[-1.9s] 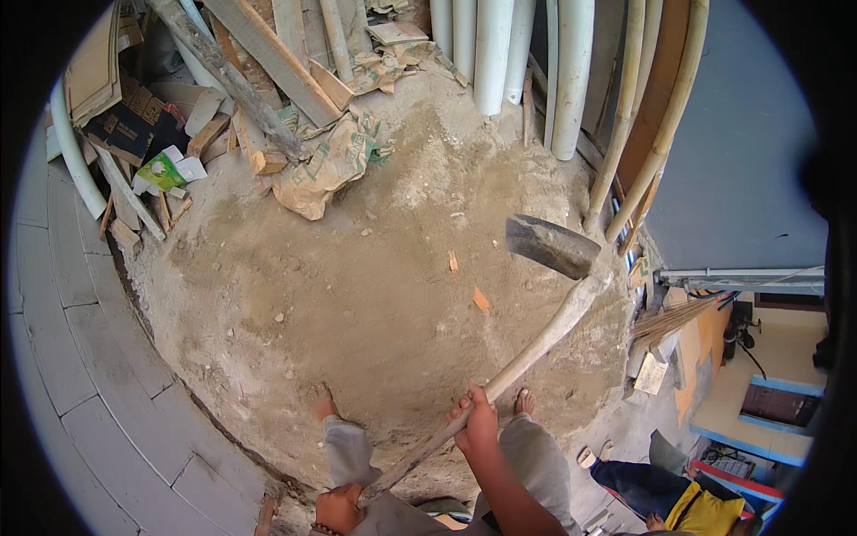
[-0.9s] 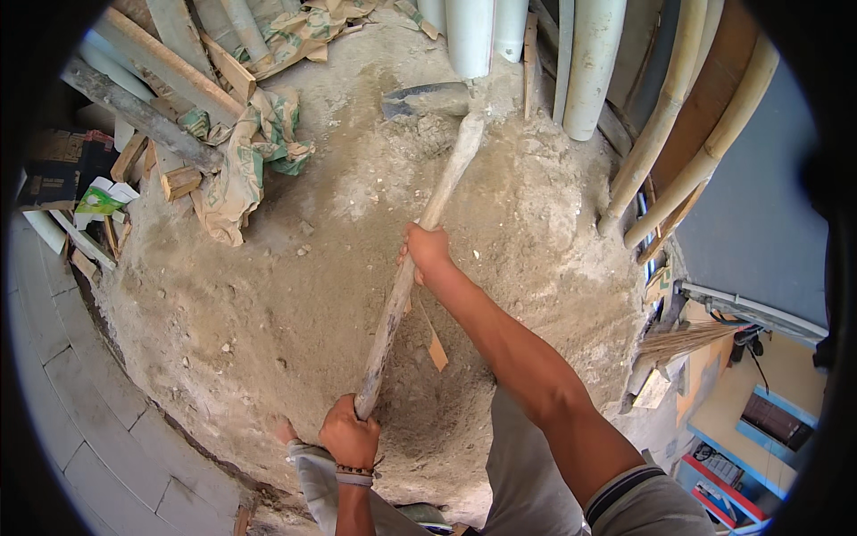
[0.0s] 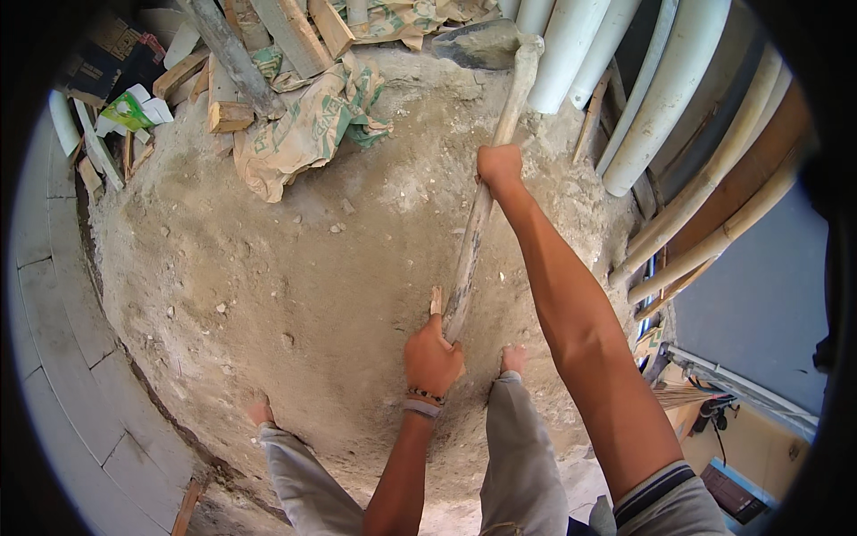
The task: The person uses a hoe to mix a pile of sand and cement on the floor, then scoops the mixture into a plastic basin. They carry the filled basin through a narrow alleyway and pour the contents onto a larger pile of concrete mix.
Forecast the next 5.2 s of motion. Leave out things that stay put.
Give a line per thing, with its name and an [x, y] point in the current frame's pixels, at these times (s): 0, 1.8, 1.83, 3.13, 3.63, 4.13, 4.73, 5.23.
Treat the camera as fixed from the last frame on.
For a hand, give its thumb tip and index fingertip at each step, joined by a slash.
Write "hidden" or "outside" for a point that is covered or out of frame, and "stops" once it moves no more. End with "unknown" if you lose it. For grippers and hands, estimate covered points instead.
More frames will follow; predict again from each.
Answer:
long-handled hoe: [487, 188] [368, 364] [369, 365] [405, 338] [454, 314] [407, 172] [437, 306] [463, 408]
short dusty wooden plank: hidden [384, 177] [385, 177] hidden [416, 44] stops
left hand: [456, 344]/[441, 325] [245, 481]/[241, 472] [247, 482]/[243, 473] [307, 492]/[306, 491] [324, 477]/[323, 464] [333, 307]/[328, 293] [405, 493]/[393, 484] outside
right hand: [486, 152]/[487, 160] [383, 174]/[399, 163] [382, 177]/[395, 168] [461, 300]/[480, 315] [446, 286]/[450, 302] [423, 135]/[423, 142] [423, 298]/[433, 301] [401, 452]/[410, 454]

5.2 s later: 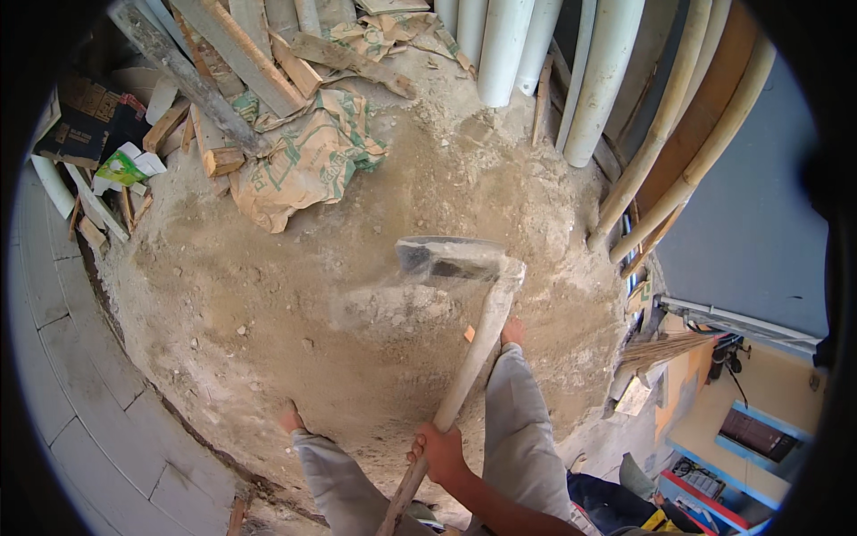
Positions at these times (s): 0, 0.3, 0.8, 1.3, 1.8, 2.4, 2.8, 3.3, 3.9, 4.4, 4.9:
long-handled hoe: [467, 375] [498, 238] [431, 235] [443, 320] [473, 172] [488, 271] [487, 416] [400, 274] [408, 422] [242, 359] [207, 272]
left hand: outside [395, 344]/[394, 334] [376, 371]/[370, 364] [397, 496]/[387, 488] [516, 307]/[512, 304] [503, 435]/[493, 420] outside [359, 400]/[352, 394] outside [344, 527]/[331, 520] [286, 384]/[277, 380]
right hand: [420, 419]/[428, 421] [496, 219]/[497, 223] [430, 209]/[427, 215] [417, 332]/[423, 334] [460, 153]/[473, 143] [479, 260]/[482, 264] [464, 428]/[471, 428] [413, 233]/[415, 240] [397, 429]/[404, 426] [227, 382]/[235, 379] [213, 251]/[216, 255]

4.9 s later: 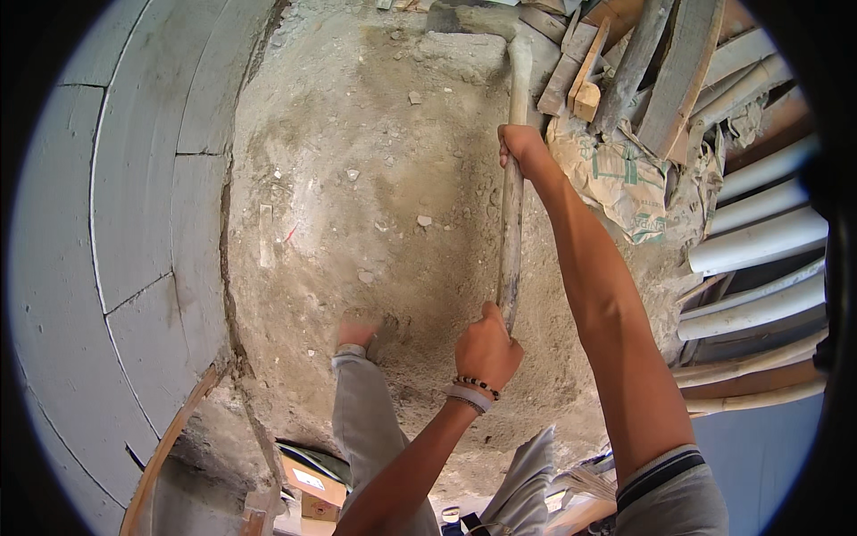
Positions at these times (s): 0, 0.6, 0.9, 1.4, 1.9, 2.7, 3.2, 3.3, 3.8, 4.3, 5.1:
long-handled hoe: [514, 161] [559, 401] [568, 419] [456, 150] [531, 358] [625, 511] outside outside outside outside outside
left hand: [509, 342]/[494, 328] outside outside [479, 333]/[460, 314] [549, 528]/[532, 513] outside outside outside unknown
right hand: [501, 139]/[503, 147] [534, 418]/[537, 422] [534, 447]/[542, 448] [440, 108]/[446, 113] [515, 348]/[519, 349] outside outside outside outside outside outside

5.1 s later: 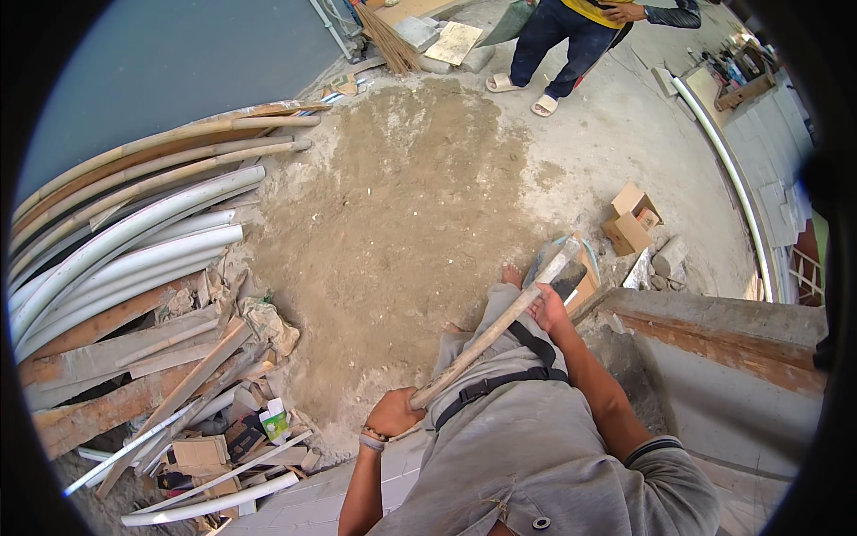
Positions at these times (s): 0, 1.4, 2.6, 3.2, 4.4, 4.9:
long-handled hoe: [506, 319] [462, 202] [466, 225] [442, 225] [470, 238] [467, 230]
pale blue-green plastic scoop basin: [552, 265] [552, 265] [565, 278] [501, 267] [501, 271] [493, 273]
left hand: [424, 413]/[417, 403] [441, 236]/[435, 235] [472, 267]/[457, 271] [473, 240]/[476, 248] [511, 242]/[505, 249] [513, 244]/[506, 246]
right hand: [538, 283]/[528, 284] [606, 275]/[604, 276] [561, 264]/[569, 267] [554, 258]/[545, 262] [544, 262]/[539, 267] [480, 214]/[485, 223]

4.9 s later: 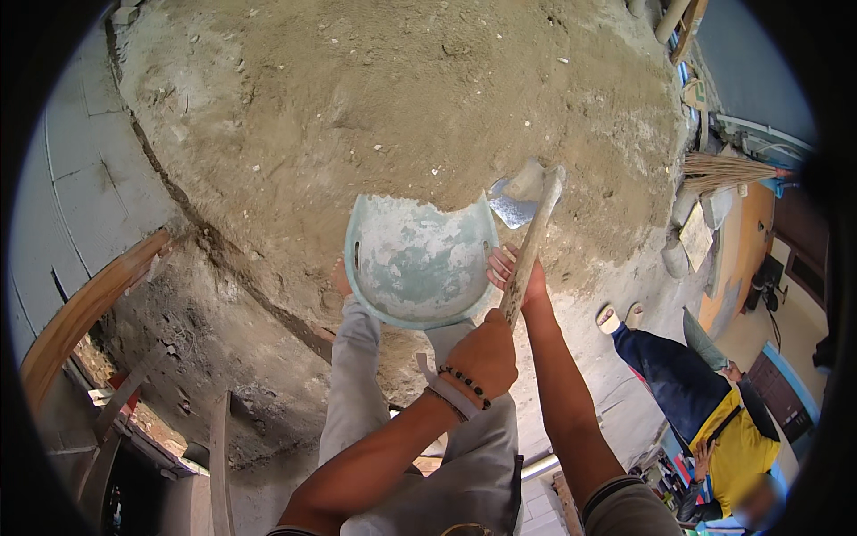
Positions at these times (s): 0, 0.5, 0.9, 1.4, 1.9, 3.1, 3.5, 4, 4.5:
long-handled hoe: [530, 248] [529, 269] [645, 101] [442, 168] [430, 303] [494, 122] [474, 174] [448, 299] [465, 327]
left hand: [499, 353]/[489, 328] [463, 416]/[448, 396] [479, 329]/[457, 318] [454, 369]/[436, 366] [399, 488]/[382, 485] [521, 304]/[497, 293] [504, 379]/[480, 364] [429, 488]/[415, 471] [357, 486]/[351, 471]
right hand: [524, 244]/[502, 245] [525, 232]/[527, 245] [657, 11]/[660, 34] [429, 109]/[434, 117] [424, 273]/[430, 280] [475, 92]/[477, 98] [463, 124]/[467, 127] [442, 249]/[450, 256] [446, 307]/[454, 312]

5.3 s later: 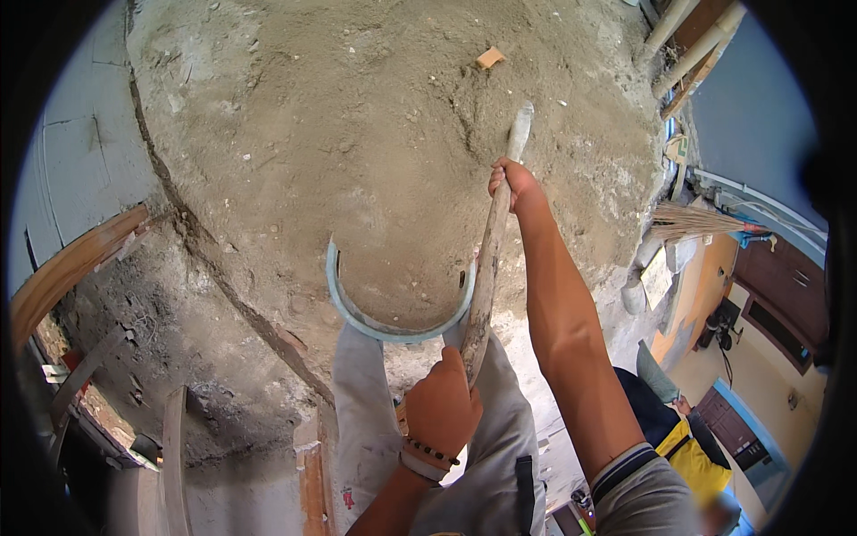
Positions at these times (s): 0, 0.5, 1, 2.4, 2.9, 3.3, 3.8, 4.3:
long-handled hoe: [495, 230] [442, 306] [428, 390] [444, 364] [476, 321] [530, 188] [540, 192] [540, 192]
left hand: [470, 389]/[453, 369] [387, 483]/[377, 463] outside [343, 515]/[339, 499] [324, 467]/[319, 459] [467, 409]/[462, 373] [246, 358]/[244, 355] [305, 312]/[293, 293]
right hand: [491, 163]/[497, 167] [444, 262]/[446, 266] [409, 390]/[417, 392] [428, 351]/[433, 357] [450, 320]/[456, 329] [514, 258]/[505, 255] [448, 331]/[411, 325] [453, 440]/[446, 436]

